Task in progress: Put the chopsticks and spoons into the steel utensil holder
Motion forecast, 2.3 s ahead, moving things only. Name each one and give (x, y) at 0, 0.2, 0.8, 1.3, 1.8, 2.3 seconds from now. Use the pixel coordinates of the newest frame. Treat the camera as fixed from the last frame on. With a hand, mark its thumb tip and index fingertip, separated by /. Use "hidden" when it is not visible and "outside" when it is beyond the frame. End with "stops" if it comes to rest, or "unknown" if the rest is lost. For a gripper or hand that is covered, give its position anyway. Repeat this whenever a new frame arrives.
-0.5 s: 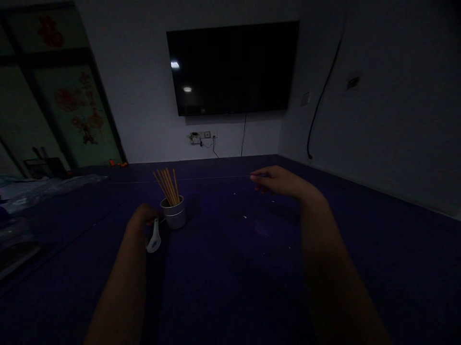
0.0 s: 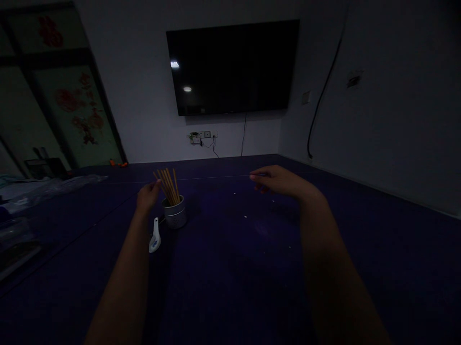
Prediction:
left hand: (160, 182)/(160, 188) (175, 186)/(160, 181) (181, 190)/(153, 178) (174, 191)/(158, 177) (173, 191)/(171, 189) (175, 191)/(173, 191)

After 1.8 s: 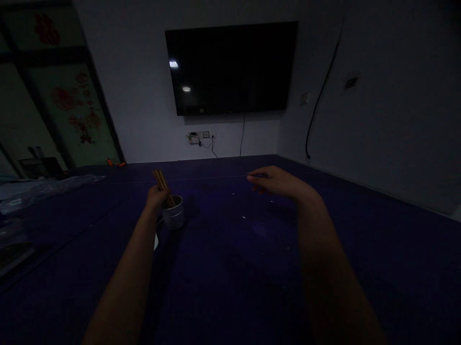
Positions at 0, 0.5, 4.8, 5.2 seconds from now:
bunch of wooden chopsticks: (165, 188) (164, 188) hidden (130, 233)
right hand: (247, 180)/(245, 179) (247, 180)/(245, 179) (249, 181)/(247, 182) (241, 188)/(241, 189)

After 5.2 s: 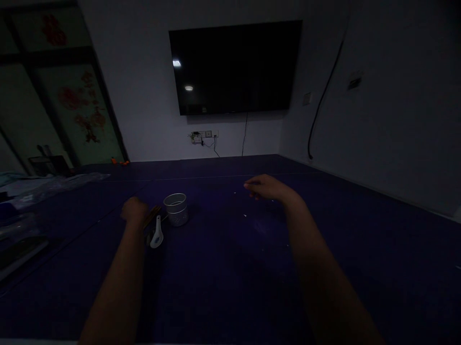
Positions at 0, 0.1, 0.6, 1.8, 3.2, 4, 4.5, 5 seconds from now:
bunch of wooden chopsticks: (148, 221) (148, 221) (148, 221) (138, 231) (139, 228) stops
left hand: (147, 205)/(143, 207) (149, 205)/(145, 204) (160, 220)/(153, 225) (153, 227)/(146, 229) (149, 227)/(144, 231) (153, 226)/(147, 230) (158, 230)/(148, 234) (156, 231)/(148, 234)
right hand: (243, 187)/(243, 189) (240, 192)/(239, 194) (242, 216)/(240, 216) (238, 222)/(237, 223) stops

